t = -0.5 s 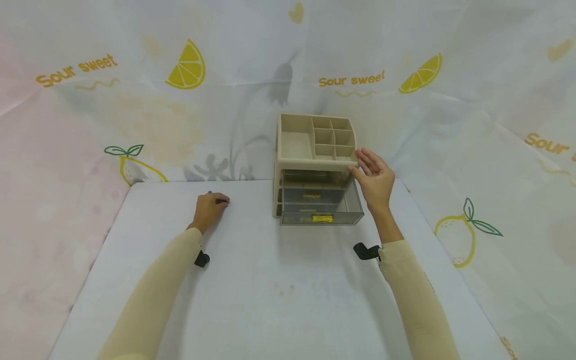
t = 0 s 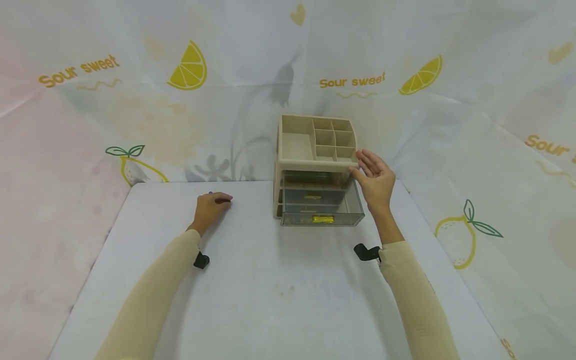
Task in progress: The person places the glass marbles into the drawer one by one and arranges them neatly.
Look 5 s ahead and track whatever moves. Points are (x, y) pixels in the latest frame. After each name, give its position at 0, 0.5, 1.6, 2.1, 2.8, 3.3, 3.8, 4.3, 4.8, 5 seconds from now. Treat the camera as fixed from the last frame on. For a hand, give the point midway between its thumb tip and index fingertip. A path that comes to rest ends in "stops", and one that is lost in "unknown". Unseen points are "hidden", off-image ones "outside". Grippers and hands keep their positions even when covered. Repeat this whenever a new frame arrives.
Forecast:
small glass marble: (229, 202) (238, 197) (275, 181) (300, 187) (320, 203) (329, 211) hidden hidden hidden hidden
left hand: (225, 201) (233, 197) (269, 181) (292, 190) (314, 205) (325, 211) (329, 217) (330, 219) (332, 217) (335, 213)

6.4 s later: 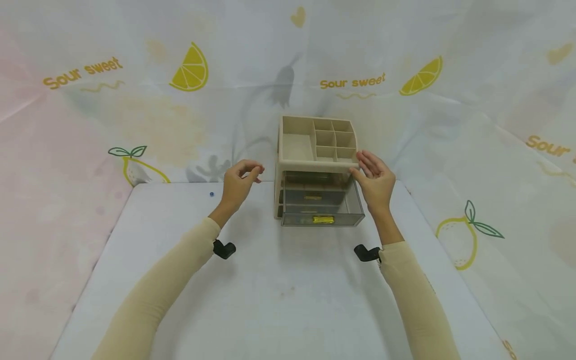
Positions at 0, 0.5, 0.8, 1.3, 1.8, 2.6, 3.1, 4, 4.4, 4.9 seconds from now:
blue glass marble: (212, 194) (212, 194) (212, 194) (214, 197) (214, 198) (217, 195) (230, 188) (271, 172) (292, 174) (319, 190)
left hand: (256, 167) (217, 184) (209, 188) (210, 198) (210, 200) (211, 196) (225, 188) (264, 174) (285, 177) (311, 192)

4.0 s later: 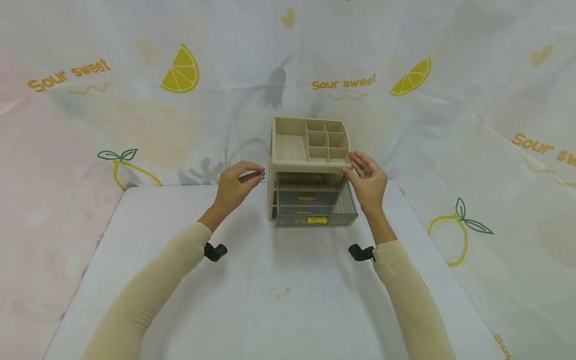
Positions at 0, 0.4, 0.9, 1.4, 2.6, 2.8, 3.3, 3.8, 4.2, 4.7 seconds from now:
blue glass marble: (263, 173) (284, 175) (310, 190) (323, 201) hidden hidden hidden hidden hidden hidden
left hand: (257, 175) (278, 178) (304, 192) (316, 202) (329, 214) (330, 215) (332, 209) (327, 214) (320, 243) (317, 228)

